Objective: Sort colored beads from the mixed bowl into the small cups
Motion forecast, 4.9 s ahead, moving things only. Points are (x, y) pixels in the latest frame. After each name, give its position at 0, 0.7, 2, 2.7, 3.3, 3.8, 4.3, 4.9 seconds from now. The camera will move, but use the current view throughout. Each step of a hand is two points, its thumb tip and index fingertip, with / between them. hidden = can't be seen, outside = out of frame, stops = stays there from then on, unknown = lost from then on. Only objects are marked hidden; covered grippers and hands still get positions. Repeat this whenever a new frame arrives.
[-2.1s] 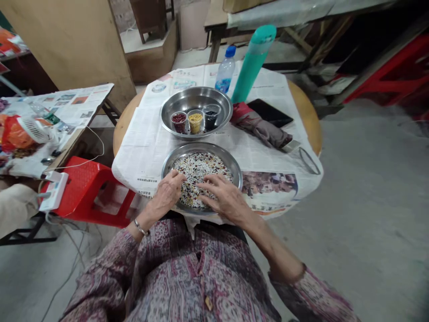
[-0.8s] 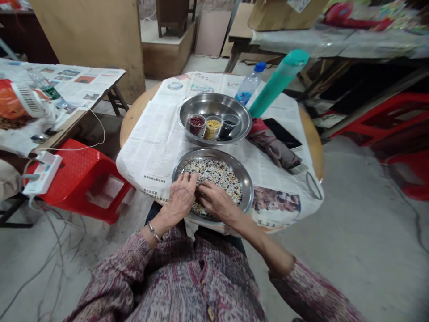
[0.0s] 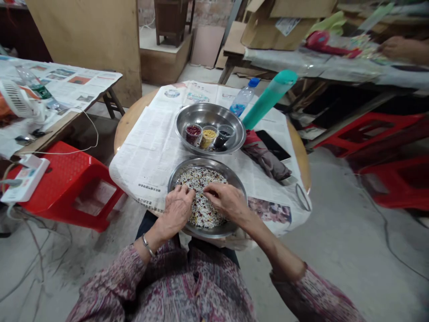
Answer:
left hand: (189, 199)/(192, 198) (191, 199)/(192, 201) (187, 196)/(194, 193) (181, 195)/(193, 181) (186, 193)/(195, 186) (184, 195)/(194, 187) (184, 195)/(194, 188) (188, 194)/(194, 192)
right hand: (206, 192)/(203, 194) (223, 130)/(224, 131) (196, 200)/(194, 201) (198, 197)/(194, 197) (213, 188)/(210, 187) (192, 212)/(190, 212) (222, 198)/(219, 200) (209, 206)/(207, 203)

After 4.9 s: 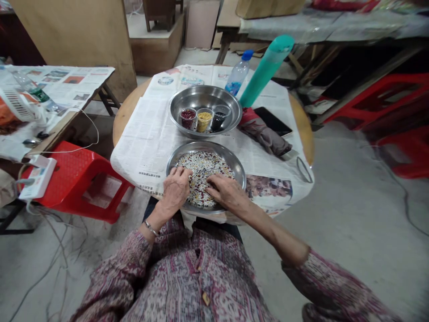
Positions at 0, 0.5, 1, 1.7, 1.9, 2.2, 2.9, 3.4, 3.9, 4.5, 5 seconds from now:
left hand: (186, 177)/(192, 175) (180, 179)/(191, 171) (181, 179)/(191, 170) (192, 195)/(194, 174) (192, 189)/(195, 182) (199, 171)/(206, 167) (206, 174)/(211, 173) (213, 167)/(211, 153) (222, 190)/(225, 185) (202, 193)/(207, 187) (211, 196)/(215, 197)
right hand: (207, 188)/(205, 185) (198, 186)/(193, 186) (191, 185)/(190, 182) (207, 194)/(211, 180) (208, 191)/(206, 183) (212, 174)/(204, 169) (223, 180)/(214, 173) (232, 178)/(225, 168) (234, 178)/(227, 167) (230, 178)/(225, 168) (229, 178)/(224, 168)

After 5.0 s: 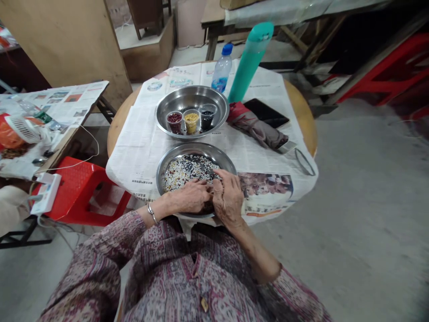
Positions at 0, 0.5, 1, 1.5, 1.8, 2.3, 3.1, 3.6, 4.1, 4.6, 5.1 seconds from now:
left hand: (204, 200)/(208, 200) (184, 193)/(184, 182) (180, 189)/(186, 187) (176, 188)/(182, 187) (183, 185)/(189, 183) (179, 176)/(186, 171) (178, 178)/(190, 174) (199, 188)/(206, 189) (205, 183)/(209, 179) (189, 183)/(188, 169) (201, 187)/(205, 183)
right hand: (216, 181)/(212, 171) (214, 180)/(211, 171) (207, 182)/(205, 176) (200, 187)/(196, 182) (195, 181)/(190, 181) (191, 176)/(184, 175) (208, 188)/(200, 184) (214, 186)/(204, 176) (215, 185)/(209, 171) stops

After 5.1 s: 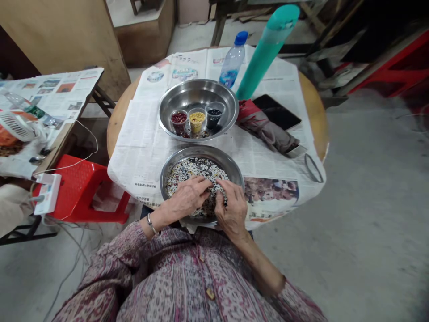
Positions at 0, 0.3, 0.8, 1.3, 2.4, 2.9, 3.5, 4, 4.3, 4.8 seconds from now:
left hand: (207, 193)/(210, 189) (201, 187)/(207, 180) (192, 203)/(198, 204) (197, 179)/(201, 181) (199, 199)/(202, 202) (182, 190)/(186, 179) (189, 191)/(196, 182) (180, 188)/(186, 188) stops
right hand: (220, 192)/(215, 179) (219, 192)/(214, 180) (218, 192)/(213, 180) (218, 193)/(213, 180) (217, 192)/(212, 181) (212, 189)/(213, 176) (199, 191)/(195, 189) (191, 210)/(184, 210) (196, 190)/(190, 187) (195, 185)/(191, 181)

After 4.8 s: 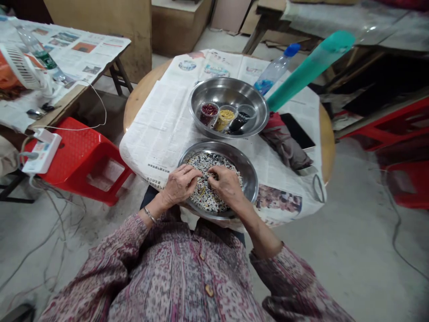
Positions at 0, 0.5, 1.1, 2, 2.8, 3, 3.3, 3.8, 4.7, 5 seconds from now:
pinch of black beads: hidden hidden hidden hidden hidden (240, 127) (247, 110) (242, 113) hidden hidden
left hand: (196, 176)/(202, 178) (194, 176)/(201, 176) (195, 176)/(201, 177) (194, 175)/(201, 174) (195, 177)/(203, 176) (194, 177)/(202, 176) (194, 176)/(202, 175) (195, 177)/(202, 175) (194, 176)/(203, 174) (198, 178)/(203, 168)
right hand: (209, 177)/(205, 173) (193, 192)/(186, 192) (205, 195)/(198, 187) (195, 185)/(190, 183) (223, 163)/(218, 164) (242, 128)/(238, 127) (247, 110)/(244, 110) (243, 112)/(243, 113) (206, 165)/(201, 164) (210, 172)/(206, 172)

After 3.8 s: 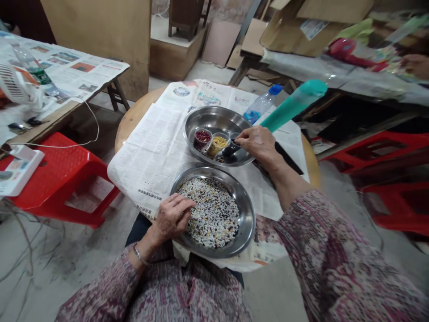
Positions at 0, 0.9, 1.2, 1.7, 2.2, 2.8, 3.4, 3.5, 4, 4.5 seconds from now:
left hand: (190, 208)/(197, 207) (189, 207)/(198, 205) (193, 207)/(198, 196) (211, 218)/(222, 208) (209, 209)/(214, 211) (208, 201)/(211, 202) (218, 219)/(224, 219) (224, 221)/(230, 216) (203, 219)/(203, 204) (207, 207)/(207, 209)
right hand: (236, 139)/(236, 140) (201, 193)/(196, 190) (206, 201)/(201, 199) (222, 208)/(212, 201) (235, 220)/(225, 208) (236, 221)/(227, 210) (241, 223)/(235, 211) (242, 223)/(237, 212) (236, 222)/(229, 211) (233, 222)/(226, 214)

